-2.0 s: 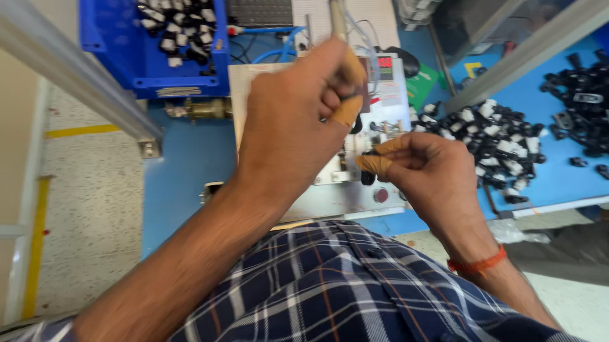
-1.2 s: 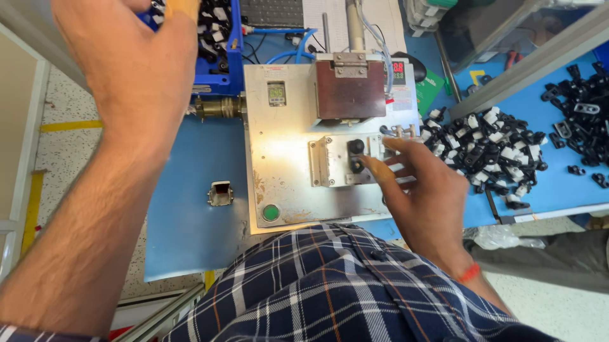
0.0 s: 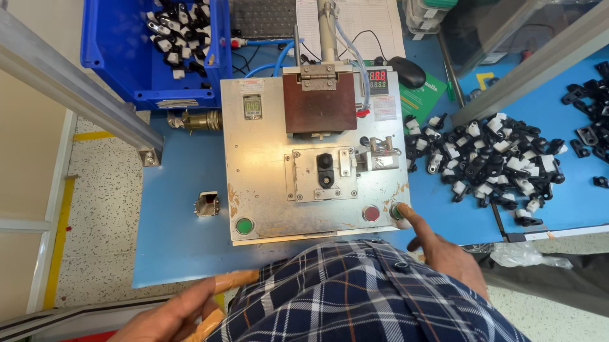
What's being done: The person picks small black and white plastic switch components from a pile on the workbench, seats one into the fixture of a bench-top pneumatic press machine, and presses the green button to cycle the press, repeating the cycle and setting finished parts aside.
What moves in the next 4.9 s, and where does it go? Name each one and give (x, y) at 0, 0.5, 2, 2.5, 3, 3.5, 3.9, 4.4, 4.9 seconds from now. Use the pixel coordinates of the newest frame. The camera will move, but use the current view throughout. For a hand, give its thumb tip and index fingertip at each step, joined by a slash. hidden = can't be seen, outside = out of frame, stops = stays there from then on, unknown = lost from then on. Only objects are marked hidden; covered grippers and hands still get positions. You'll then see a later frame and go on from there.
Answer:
black and white switch component: hidden hidden hidden hidden hidden (437, 140) (437, 144) (434, 220) hidden
right hand: (389, 262)/(407, 210) (407, 264)/(408, 212) (463, 213)/(460, 186) (463, 205)/(458, 179) (460, 176)/(463, 160) (434, 152)/(438, 137) (431, 155)/(444, 143) (438, 213)/(437, 188) (414, 262)/(418, 211)

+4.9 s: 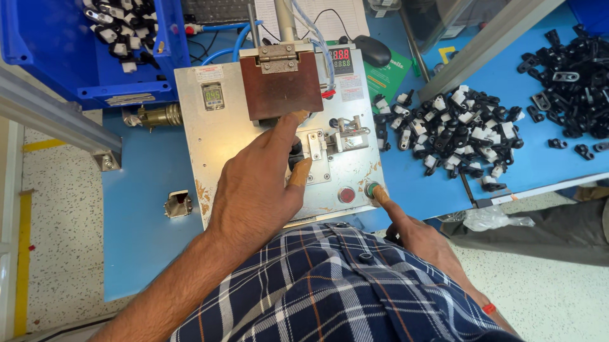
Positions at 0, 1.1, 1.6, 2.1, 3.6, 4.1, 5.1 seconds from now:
black and white switch component: (296, 152) hidden (171, 186) hidden hidden hidden hidden
black and white switch component: hidden (340, 208) (282, 163) (283, 157) (296, 154) (300, 153) (299, 158)
left hand: (304, 166)/(298, 114) (289, 138)/(309, 96) (151, 177)/(121, 125) (22, 35)/outside (208, 226)/(186, 203) (170, 180)/(122, 132) (284, 175)/(268, 130)
right hand: (379, 242)/(381, 192) (345, 203)/(355, 194) (268, 152)/(279, 143) (307, 173)/(325, 149) (296, 161)/(297, 133) (296, 164)/(298, 139) (361, 249)/(377, 187)

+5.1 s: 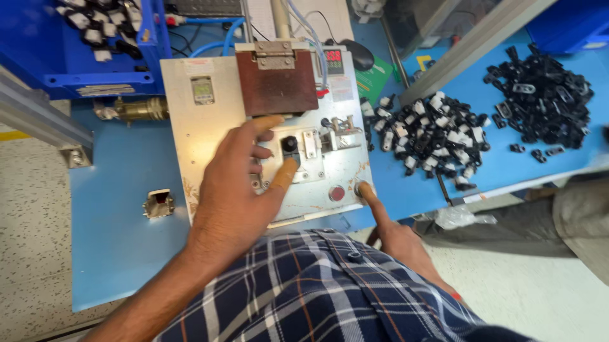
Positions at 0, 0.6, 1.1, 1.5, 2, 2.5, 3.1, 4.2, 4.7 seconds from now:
black and white switch component: hidden hidden hidden hidden (346, 41) (338, 45) (390, 113) hidden (349, 226)
left hand: (291, 168)/(276, 124) (305, 155)/(304, 121) (302, 143)/(308, 114) (306, 141)/(304, 106) (317, 132)/(312, 93) (317, 128)/(309, 96) (318, 134)/(308, 98) (304, 166)/(313, 122) (299, 153)/(307, 107)
right hand: (354, 242)/(368, 183) (360, 240)/(370, 184) (369, 231)/(374, 180) (393, 167)/(404, 147) (348, 56)/(341, 31) (345, 70)/(337, 55) (410, 105)/(397, 105) (382, 232)/(376, 197) (373, 232)/(355, 213)

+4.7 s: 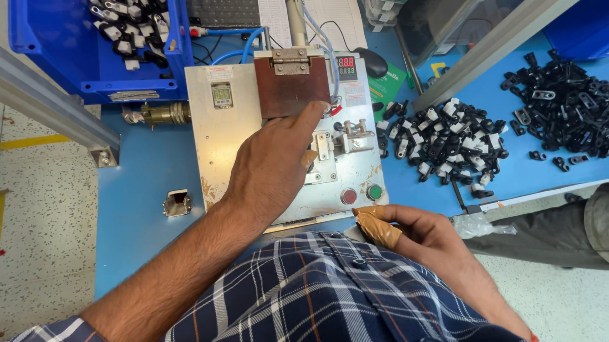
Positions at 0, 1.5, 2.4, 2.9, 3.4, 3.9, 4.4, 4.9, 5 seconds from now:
black and white switch component: (360, 231) (308, 156) stops
black and white switch component: hidden hidden hidden hidden hidden hidden (393, 88) (406, 179) (403, 210)
left hand: (310, 155)/(318, 110) (60, 3)/outside (314, 151)/(314, 125) (322, 146)/(315, 116) (329, 138)/(321, 103) (337, 133)/(323, 84) (339, 137)/(329, 84) (331, 145)/(328, 94) (335, 152)/(330, 98)
right hand: (383, 235)/(365, 216) (344, 191)/(367, 175) (375, 238)/(382, 184) (397, 216)/(393, 173) (404, 109)/(405, 97) (363, 91)/(344, 79) (403, 89)/(403, 80) (433, 178)/(422, 164) (426, 203)/(412, 193)

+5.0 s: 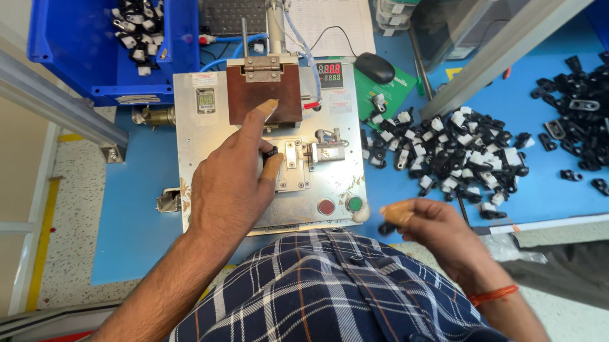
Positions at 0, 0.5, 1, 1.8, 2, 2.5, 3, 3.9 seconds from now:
black and white switch component: (271, 158) (271, 158) (271, 158) (275, 167) (268, 95) (157, 178) hidden hidden
black and white switch component: (389, 226) (380, 243) (368, 264) (312, 254) (285, 181) (274, 164) (280, 163) (280, 163)
left hand: (278, 162)/(269, 106) (268, 182)/(261, 116) (258, 178)/(255, 115) (251, 156)/(258, 106) (189, 105)/(164, 30) (107, 163)/(76, 123) unknown
right hand: (401, 221)/(390, 209) (342, 270)/(361, 210) (346, 267)/(347, 211) (299, 252)/(301, 238) (246, 183)/(261, 171) (230, 154)/(242, 145) (302, 200)/(331, 182) (336, 260)/(350, 201)

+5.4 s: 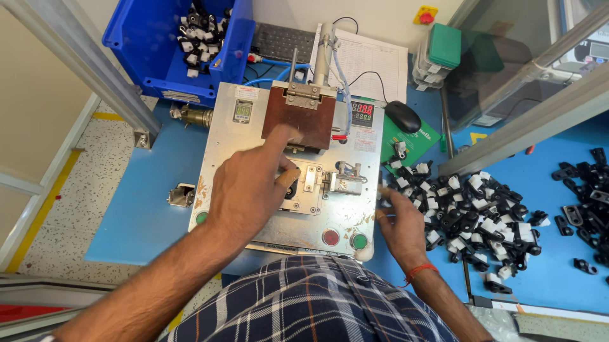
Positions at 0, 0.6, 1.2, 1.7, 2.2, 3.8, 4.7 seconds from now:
black and white switch component: (383, 195) (391, 228) (392, 257) (350, 299) (328, 295) (251, 179) hidden
left hand: (293, 173)/(291, 139) (287, 174)/(288, 139) (281, 177)/(280, 139) (265, 212)/(275, 162) (264, 199)/(273, 147) (82, 20)/outside (266, 183)/(280, 162)
right hand: (378, 214)/(379, 194) (387, 235)/(395, 229) (378, 243)/(409, 237) (321, 302)/(354, 246) (322, 290)/(334, 250) (258, 186)/(284, 175) (322, 294)/(353, 245)

